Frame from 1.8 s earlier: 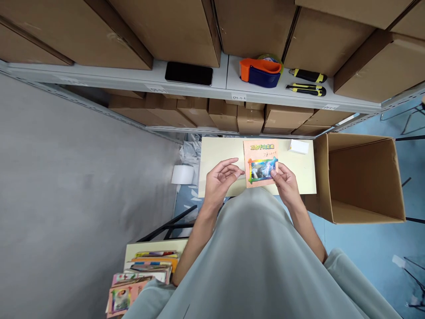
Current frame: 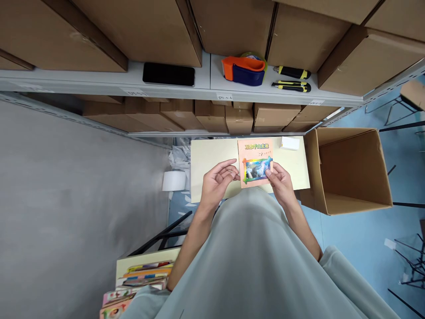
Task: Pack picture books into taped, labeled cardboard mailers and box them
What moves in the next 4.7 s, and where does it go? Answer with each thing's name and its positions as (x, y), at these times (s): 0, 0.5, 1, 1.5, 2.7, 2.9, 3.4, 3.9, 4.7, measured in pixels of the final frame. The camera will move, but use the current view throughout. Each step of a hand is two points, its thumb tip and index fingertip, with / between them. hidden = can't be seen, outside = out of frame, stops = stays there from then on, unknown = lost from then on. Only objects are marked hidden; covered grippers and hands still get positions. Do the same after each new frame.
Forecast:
pink picture book: (256, 163) (254, 161) (252, 161) (249, 162) (245, 167) (246, 166) (249, 163) (250, 167) (248, 169)
left hand: (238, 172)/(236, 162) (236, 169)/(234, 159) (235, 170)/(229, 159) (219, 164)/(225, 161) (237, 165)/(235, 162) (237, 166)/(235, 163) (246, 171)/(246, 167) (234, 169)/(229, 165) (235, 170)/(237, 167)
right hand: (266, 170)/(263, 164) (265, 168)/(261, 162) (263, 168)/(260, 162) (259, 169)/(257, 163) (260, 171)/(257, 171) (256, 171)/(257, 168) (248, 175)/(249, 164) (261, 169)/(257, 167) (260, 166)/(255, 166)

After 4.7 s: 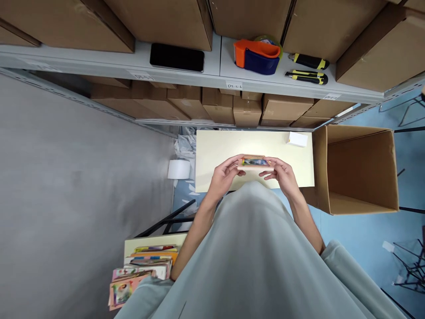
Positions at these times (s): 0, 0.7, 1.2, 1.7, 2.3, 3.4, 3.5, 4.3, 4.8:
pink picture book: (256, 163) (254, 159) (250, 172) (257, 159) (258, 159) (210, 153) (210, 150) (207, 145) (207, 142)
translucent white wrapping sheet: hidden hidden hidden hidden hidden (208, 167) (208, 167) (208, 167) (227, 170)
left hand: (242, 163)/(244, 161) (243, 166)/(242, 163) (240, 168)/(239, 170) (252, 168)/(248, 164) (251, 165)/(247, 158) (190, 157)/(192, 149) (192, 155)/(193, 148) unknown
right hand: (269, 161)/(262, 160) (265, 165)/(262, 161) (263, 170)/(260, 171) (268, 164)/(267, 157) (274, 154)/(246, 156) (207, 156)/(212, 155) (205, 157)/(212, 154) (215, 152)/(216, 150) (255, 164)/(261, 166)

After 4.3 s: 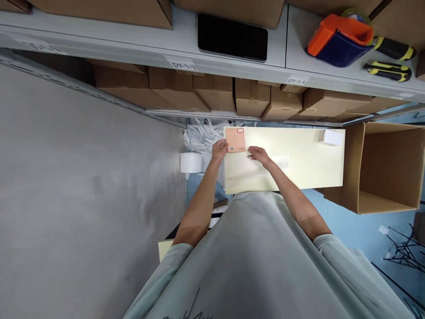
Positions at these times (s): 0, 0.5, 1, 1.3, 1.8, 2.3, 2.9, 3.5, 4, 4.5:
translucent white wrapping sheet: (249, 165) (262, 171) (266, 165) (277, 161) (306, 159) (287, 161) (273, 163) (266, 164) (271, 169) (280, 168)
right hand: (249, 151)/(249, 149) (290, 164)/(292, 165) (280, 163)/(284, 167) (297, 164)/(300, 172) (348, 158)/(344, 169) (328, 162)/(332, 167) (283, 168)/(281, 166) (278, 169)/(280, 165) (286, 177)/(285, 175) (310, 170)/(314, 161)

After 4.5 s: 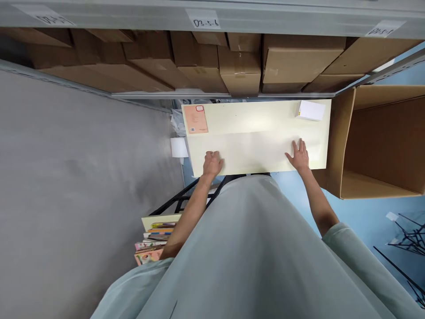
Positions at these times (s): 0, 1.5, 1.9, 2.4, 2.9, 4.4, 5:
pink picture book: (196, 120) (196, 117) (241, 130) (297, 152) (303, 145) (304, 142) (289, 144)
translucent white wrapping sheet: (256, 151) (252, 150) (252, 150) (252, 150) (252, 150) (261, 147) (270, 146)
left hand: (221, 159)/(218, 153) (191, 124)/(190, 128) (239, 143)/(240, 141) (292, 153)/(290, 156) (297, 150)/(297, 149) (305, 146)/(308, 143) (282, 145)/(282, 146)
right hand: (287, 153)/(293, 142) (202, 139)/(201, 130) (236, 135)/(237, 133) (304, 151)/(301, 150) (312, 146)/(310, 142) (307, 147)/(307, 145) (299, 145)/(299, 143)

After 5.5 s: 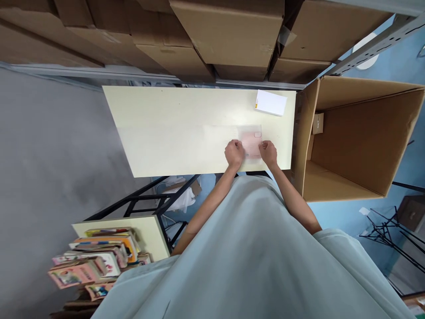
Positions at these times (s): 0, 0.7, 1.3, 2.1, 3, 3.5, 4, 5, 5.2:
pink picture book: (251, 144) (245, 145) (232, 146) (215, 149) (203, 148) (185, 150) (180, 153) (232, 143) (231, 143)
translucent white wrapping sheet: (236, 144) (242, 142) (233, 146) (217, 148) (200, 148) (181, 150) (179, 152) (231, 141) (227, 142)
left hand: (239, 142)/(241, 144) (238, 143)/(242, 137) (221, 146)/(223, 143) (215, 151)/(217, 152) (195, 155)/(199, 150) (169, 154)/(174, 150) (172, 151)/(174, 148) (225, 146)/(226, 141) (213, 116)/(216, 110)
right hand: (260, 145)/(262, 143) (247, 149)/(249, 146) (243, 149)/(245, 146) (215, 157)/(216, 151) (205, 152)/(211, 152) (192, 151)/(195, 149) (175, 153)/(180, 157) (242, 140)/(241, 135) (245, 103)/(246, 93)

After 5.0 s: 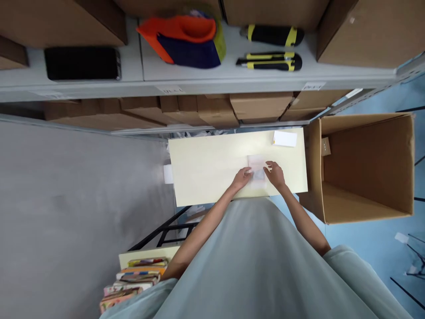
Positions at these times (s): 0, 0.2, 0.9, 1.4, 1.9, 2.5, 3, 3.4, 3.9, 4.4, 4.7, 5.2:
black and yellow utility knife: (271, 61) (271, 61) (259, 71) (256, 168) (248, 163) (248, 173) (250, 200) (257, 200) (269, 121) (257, 62) (269, 61) (269, 61)
left hand: (252, 174)/(252, 170) (247, 154)/(247, 149) (245, 130)/(250, 123) (237, 170)/(241, 167) (241, 159)/(241, 159) (241, 159)/(241, 159) (242, 159)/(241, 159) (239, 164)/(242, 164) (260, 128)/(267, 122) (258, 121)/(263, 114) (243, 169)/(245, 165) (259, 180)/(255, 175)
right hand: (265, 168)/(264, 164) (270, 144)/(270, 137) (267, 82)/(264, 65) (258, 175)/(257, 166) (250, 168)/(250, 161) (250, 180)/(249, 171) (252, 208)/(250, 197) (257, 207)/(258, 198) (274, 131)/(274, 115) (269, 63)/(262, 61) (271, 135)/(268, 126) (261, 171)/(263, 171)

